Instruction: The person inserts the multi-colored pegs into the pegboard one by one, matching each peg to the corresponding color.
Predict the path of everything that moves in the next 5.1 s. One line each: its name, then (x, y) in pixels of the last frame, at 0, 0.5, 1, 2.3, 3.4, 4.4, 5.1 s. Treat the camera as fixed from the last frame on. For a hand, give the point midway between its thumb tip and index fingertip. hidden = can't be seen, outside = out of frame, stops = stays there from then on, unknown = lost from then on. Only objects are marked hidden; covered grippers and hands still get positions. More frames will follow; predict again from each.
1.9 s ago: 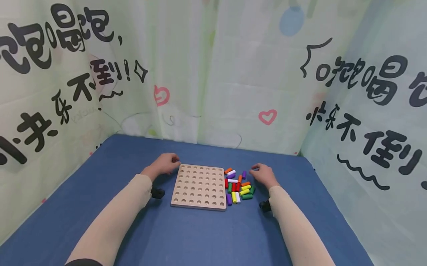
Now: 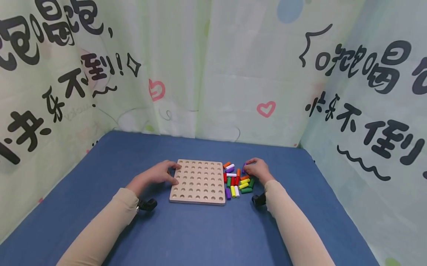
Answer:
purple peg: (244, 167) (241, 165) (237, 165) (236, 165) (228, 160) (220, 162) (220, 162)
right hand: (250, 165) (248, 162) (247, 160) (244, 161) (236, 155) (229, 157) (227, 157)

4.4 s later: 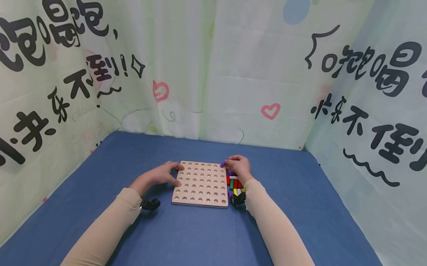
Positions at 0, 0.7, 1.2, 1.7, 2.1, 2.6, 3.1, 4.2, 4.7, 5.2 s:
right hand: (232, 159) (230, 159) (228, 158) (227, 160) (228, 162) (231, 161) (237, 167) (237, 172) (237, 172) (235, 169)

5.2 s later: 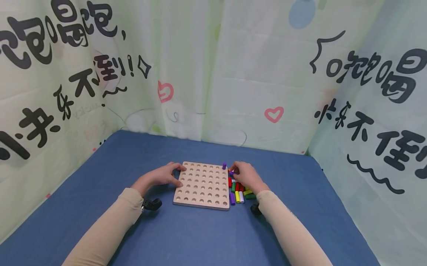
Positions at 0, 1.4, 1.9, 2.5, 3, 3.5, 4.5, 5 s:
purple peg: (232, 174) (233, 165) (227, 163) (220, 164) stops
right hand: (237, 172) (235, 165) (233, 161) (228, 161) (226, 161) (225, 162) (231, 165) (232, 173)

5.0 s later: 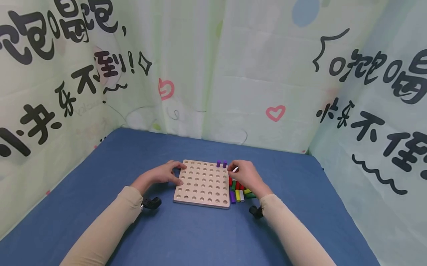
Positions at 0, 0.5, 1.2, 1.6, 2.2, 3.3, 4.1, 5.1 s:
purple peg: (233, 197) (233, 197) (232, 196) (231, 196) (229, 193) (216, 166) (213, 162) (212, 163)
right hand: (233, 172) (233, 186) (234, 196) (234, 196) (229, 186) (221, 160) (219, 156) (218, 158)

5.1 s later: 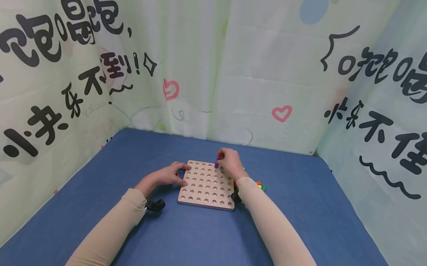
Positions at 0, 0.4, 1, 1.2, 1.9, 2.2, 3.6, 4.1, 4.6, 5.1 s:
white peg: hidden hidden hidden hidden (242, 180) hidden (233, 166) (230, 169) stops
right hand: (222, 158) (223, 159) (221, 159) (225, 156) (241, 170) (243, 177) (238, 165) (235, 165) stops

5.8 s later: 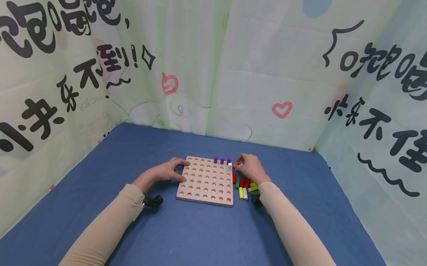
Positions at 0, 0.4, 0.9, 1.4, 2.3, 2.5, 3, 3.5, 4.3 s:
white peg: hidden (241, 166) (239, 166) (237, 162) (225, 161) (223, 164) stops
right hand: (241, 164) (243, 166) (244, 161) (243, 155) (234, 157) (232, 159) (229, 160) (227, 163) (232, 162)

